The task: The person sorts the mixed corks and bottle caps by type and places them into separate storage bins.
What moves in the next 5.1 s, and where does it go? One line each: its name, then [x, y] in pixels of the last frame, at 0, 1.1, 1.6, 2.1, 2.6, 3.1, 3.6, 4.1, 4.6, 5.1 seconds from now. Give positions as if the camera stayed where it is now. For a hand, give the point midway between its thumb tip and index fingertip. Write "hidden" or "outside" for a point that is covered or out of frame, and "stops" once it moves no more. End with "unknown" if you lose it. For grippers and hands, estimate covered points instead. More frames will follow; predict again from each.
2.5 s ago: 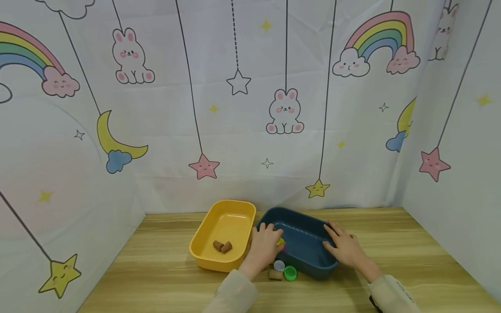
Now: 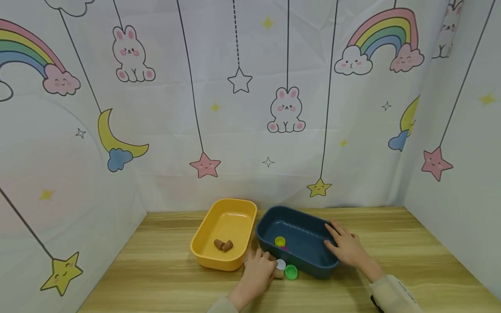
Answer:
light tan cork: [278, 274] [275, 267] [261, 249] [240, 237] [228, 242] [217, 247] [206, 251] stops
left hand: [269, 268] [266, 264] [252, 248] [233, 237] [225, 239] [227, 238] [240, 242] [255, 253] [265, 263] [268, 265]

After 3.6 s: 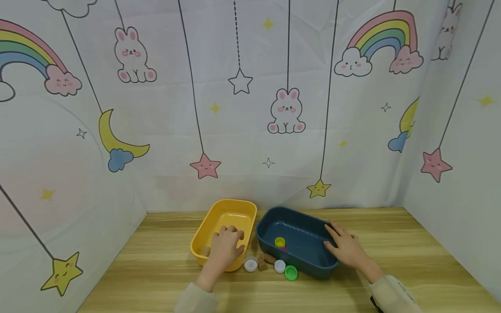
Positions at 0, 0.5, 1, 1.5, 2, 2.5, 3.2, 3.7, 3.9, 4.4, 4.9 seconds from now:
white bottle cap: [279, 266] [279, 266] [279, 266] [279, 266] [280, 266] [275, 270] [276, 271] [276, 271] [276, 271] [275, 261] [281, 244]
left hand: [240, 242] [254, 254] [265, 263] [268, 265] [270, 267] [269, 268] [271, 270] [271, 270] [271, 269] [270, 258] [276, 243]

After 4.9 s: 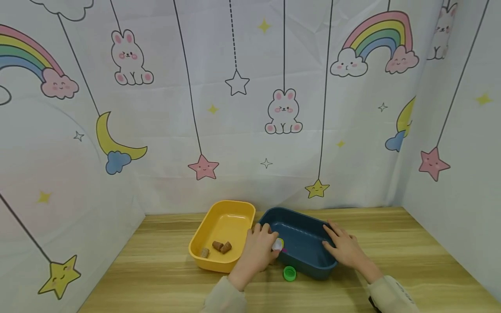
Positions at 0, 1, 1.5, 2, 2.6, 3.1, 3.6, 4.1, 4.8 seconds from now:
white bottle cap: [277, 245] [289, 241] [313, 263] stops
left hand: [274, 243] [285, 232] [278, 238] [268, 247] [261, 261] [257, 260] [254, 257] [256, 260] [258, 254]

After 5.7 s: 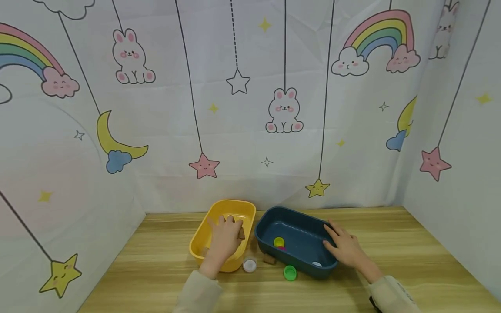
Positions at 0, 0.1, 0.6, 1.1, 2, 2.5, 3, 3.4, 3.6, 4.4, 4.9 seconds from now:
brown cork: [241, 233] [236, 232] [223, 243] [225, 257] stops
green bottle cap: [290, 273] [290, 273] [290, 273] [290, 273] [290, 273] [290, 273] [290, 273] [293, 274] [298, 280] [301, 285] [299, 276]
left hand: [236, 233] [230, 234] [222, 237] [229, 237] [258, 255] [273, 272] [280, 274] [284, 275] [289, 278] [294, 283] [293, 274]

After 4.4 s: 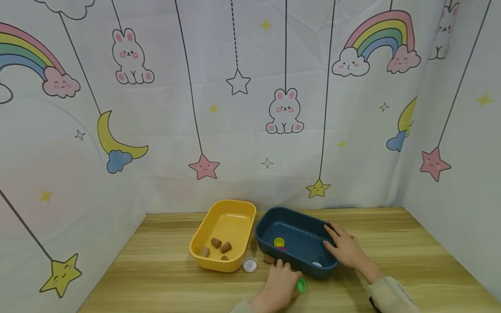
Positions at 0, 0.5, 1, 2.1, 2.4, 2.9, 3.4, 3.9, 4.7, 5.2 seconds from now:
green bottle cap: [301, 285] [299, 276] [291, 244] [294, 254] stops
left hand: [295, 284] [293, 275] [286, 244] [292, 231] [289, 232] [270, 237] [259, 251] [263, 261] stops

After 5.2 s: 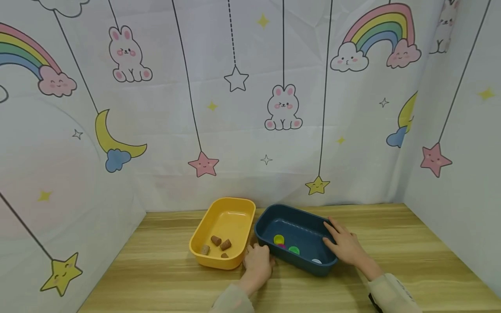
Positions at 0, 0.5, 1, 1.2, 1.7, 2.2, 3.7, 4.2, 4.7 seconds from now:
dark brown cork: [272, 258] [269, 256] [269, 248] [262, 243] [238, 231] [226, 231] [215, 231] stops
left hand: [265, 257] [268, 259] [268, 252] [260, 246] [237, 234] [225, 232] [248, 243] [254, 256] [251, 257]

